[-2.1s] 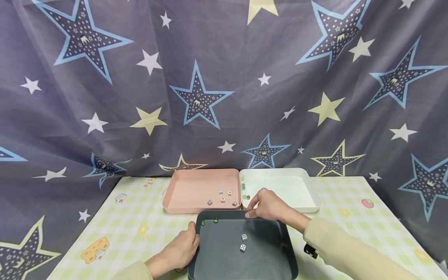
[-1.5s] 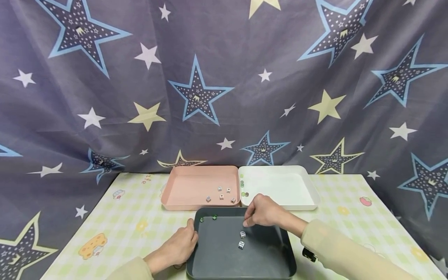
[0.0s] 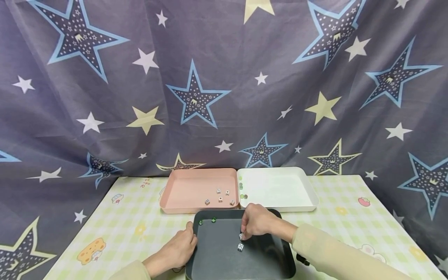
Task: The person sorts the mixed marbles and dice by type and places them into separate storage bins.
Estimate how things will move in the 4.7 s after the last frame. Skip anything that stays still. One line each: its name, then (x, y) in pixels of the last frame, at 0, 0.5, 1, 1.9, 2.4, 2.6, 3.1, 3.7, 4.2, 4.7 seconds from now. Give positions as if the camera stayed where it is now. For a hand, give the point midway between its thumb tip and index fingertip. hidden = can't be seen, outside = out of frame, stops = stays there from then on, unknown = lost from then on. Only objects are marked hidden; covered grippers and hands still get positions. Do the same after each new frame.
right hand: (238, 235) (237, 236) (237, 237) (232, 227) (229, 220) (229, 216) (226, 207) (225, 200) stops

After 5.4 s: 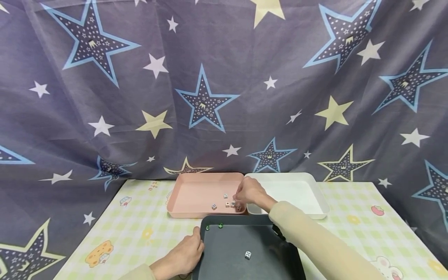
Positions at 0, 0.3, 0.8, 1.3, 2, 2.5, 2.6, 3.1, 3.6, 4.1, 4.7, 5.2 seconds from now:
right hand: (230, 198) (231, 199) (229, 204) (223, 209) (214, 219) (212, 224) (212, 225) (208, 227) (205, 230) stops

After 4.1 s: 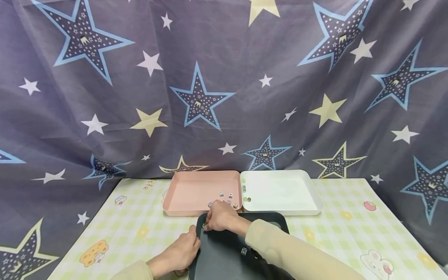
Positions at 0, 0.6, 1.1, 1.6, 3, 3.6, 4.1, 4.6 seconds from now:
right hand: (202, 228) (200, 228) (199, 229) (201, 224) (227, 203) (244, 197) (251, 198) (254, 200)

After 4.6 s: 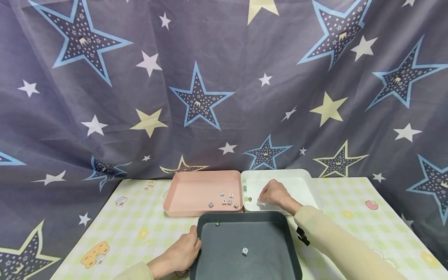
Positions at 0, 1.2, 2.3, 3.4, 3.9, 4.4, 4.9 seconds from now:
right hand: (255, 199) (248, 200) (243, 228) (241, 250) stops

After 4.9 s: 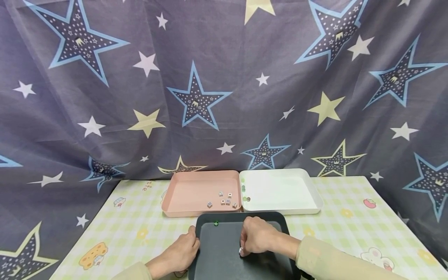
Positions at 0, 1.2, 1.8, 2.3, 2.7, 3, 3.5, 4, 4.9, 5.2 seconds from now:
white die: (241, 250) (238, 248) (236, 232) (233, 220) (231, 212) (230, 207) (227, 204) (224, 204) (218, 202) (216, 202)
right hand: (239, 251) (235, 250) (232, 235) (229, 222) (227, 213) (226, 208) (224, 204) (221, 204) (215, 201) (212, 201)

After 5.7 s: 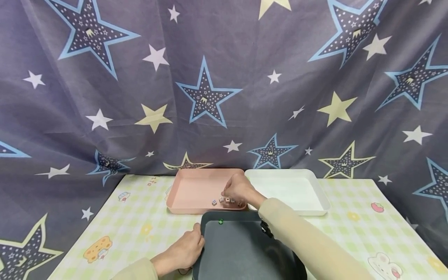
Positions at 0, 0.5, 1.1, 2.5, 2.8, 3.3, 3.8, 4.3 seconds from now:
right hand: (219, 195) (216, 200) (216, 204) (215, 221) (216, 224) stops

